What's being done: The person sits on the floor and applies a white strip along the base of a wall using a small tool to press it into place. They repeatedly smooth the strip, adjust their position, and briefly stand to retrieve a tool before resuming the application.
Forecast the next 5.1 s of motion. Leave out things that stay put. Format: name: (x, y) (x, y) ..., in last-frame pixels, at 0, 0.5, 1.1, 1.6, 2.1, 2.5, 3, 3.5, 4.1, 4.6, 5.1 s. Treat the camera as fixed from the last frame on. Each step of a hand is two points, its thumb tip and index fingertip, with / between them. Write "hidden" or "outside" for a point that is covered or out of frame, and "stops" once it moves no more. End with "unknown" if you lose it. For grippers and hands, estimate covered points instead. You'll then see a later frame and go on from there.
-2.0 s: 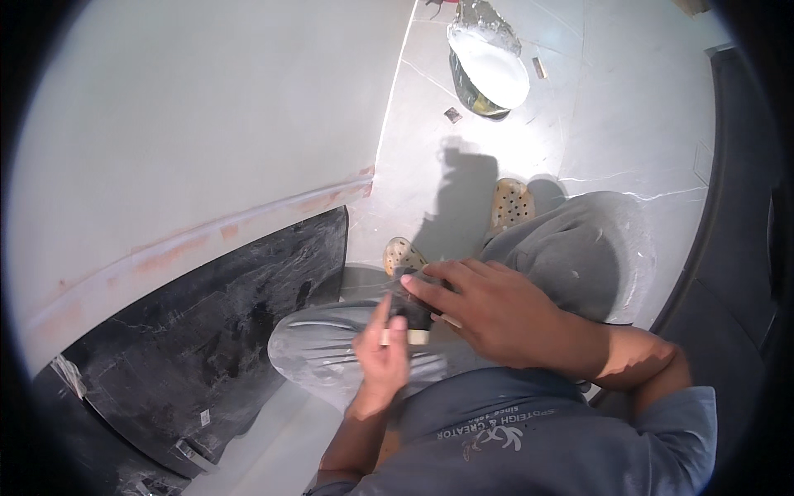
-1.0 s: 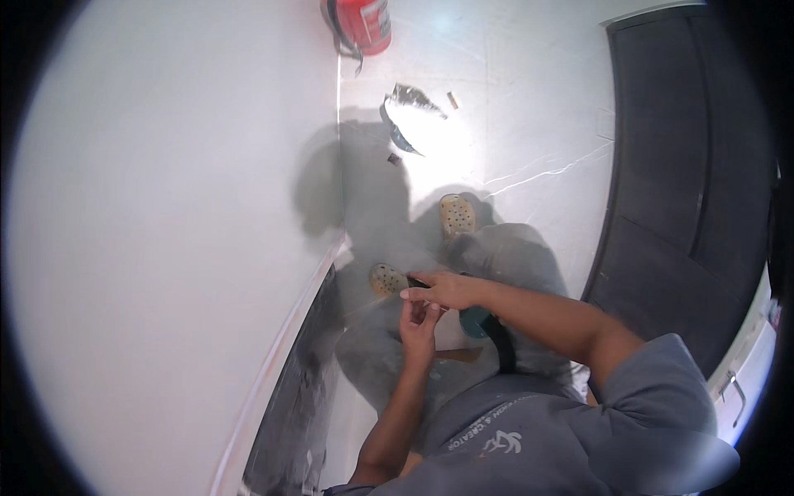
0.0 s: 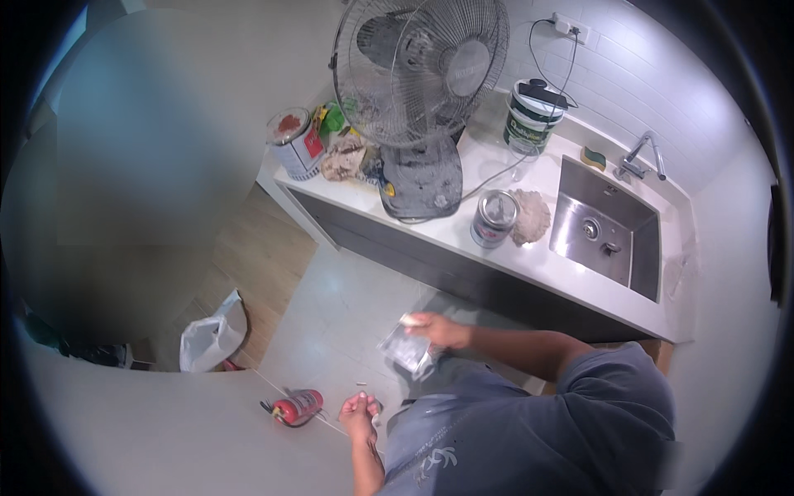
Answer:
flat dark putty scraper with pale grip: (407, 347) (367, 216) (364, 197) (353, 191) stops
left hand: (361, 397)/(362, 397) (353, 401)/(356, 409) (287, 305)/(298, 317) (309, 274)/(311, 277) (352, 257)/(352, 262) (487, 254)/(475, 207) (511, 221)/(499, 198) (526, 188)/(517, 195) (634, 190)/(633, 198) (631, 196)/(621, 193) (640, 227)/(640, 230)
right hand: (406, 329)/(403, 326) (376, 223)/(374, 213) (372, 217)/(383, 206) (404, 274)/(409, 287) (485, 252)/(519, 233) (486, 250)/(507, 218) (548, 249)/(545, 242) (636, 176)/(636, 177) (633, 196)/(621, 189) (623, 193)/(614, 188) (631, 196)/(629, 193)

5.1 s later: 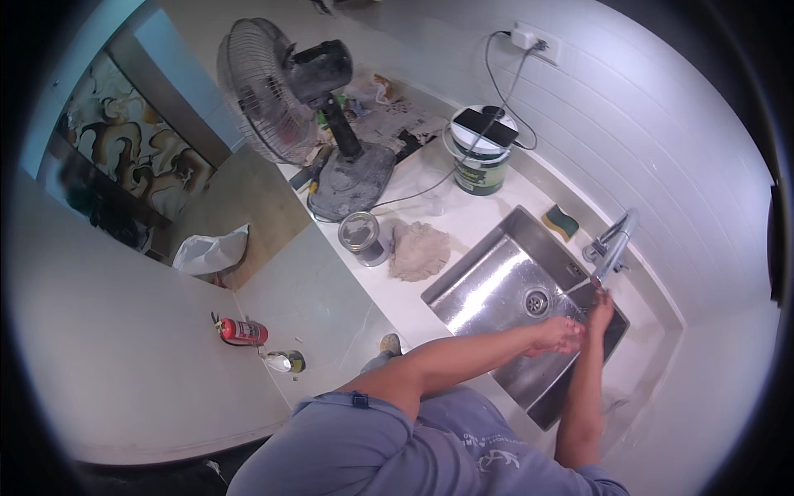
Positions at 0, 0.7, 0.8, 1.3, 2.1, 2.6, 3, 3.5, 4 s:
open yellow-green can of white putty: (285, 362) (285, 362) (285, 362) (285, 362) (285, 362) (285, 362) (285, 361) (283, 360) (254, 302)
left hand: (576, 330)/(581, 334) (503, 353)/(513, 348) (495, 353)/(505, 348) (464, 377)/(480, 360) (286, 383)/(292, 391) (264, 365)/(264, 363) (274, 363)/(276, 362) (273, 364)/(277, 368) (241, 304)/(244, 309)
right hand: (601, 287)/(607, 283) (543, 338)/(544, 337) (522, 358)/(528, 361) (523, 373)/(525, 357) (365, 308)/(366, 299) (326, 251)/(324, 243) (351, 285)/(349, 279) (314, 271)/(313, 262) (318, 245)/(321, 238)

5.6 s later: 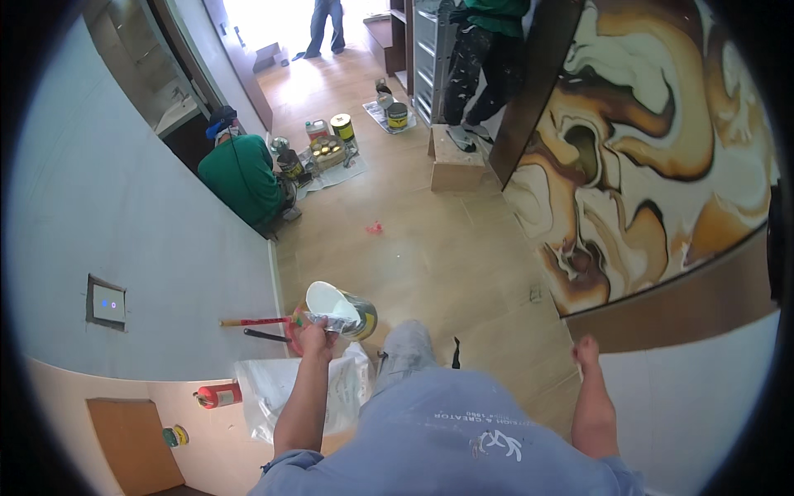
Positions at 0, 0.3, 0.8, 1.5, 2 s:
open yellow-green can of white putty: (340, 311) (341, 264) (340, 197) (329, 160) (329, 162)
left hand: (324, 316)/(323, 314) (332, 266)/(333, 267) (332, 194)/(333, 197) (323, 154)/(324, 159) (327, 157)/(327, 162)
right hand: (575, 348)/(578, 349) (522, 240)/(528, 237) (531, 245)/(534, 239) (465, 110)/(467, 108) (424, 105)/(425, 106)

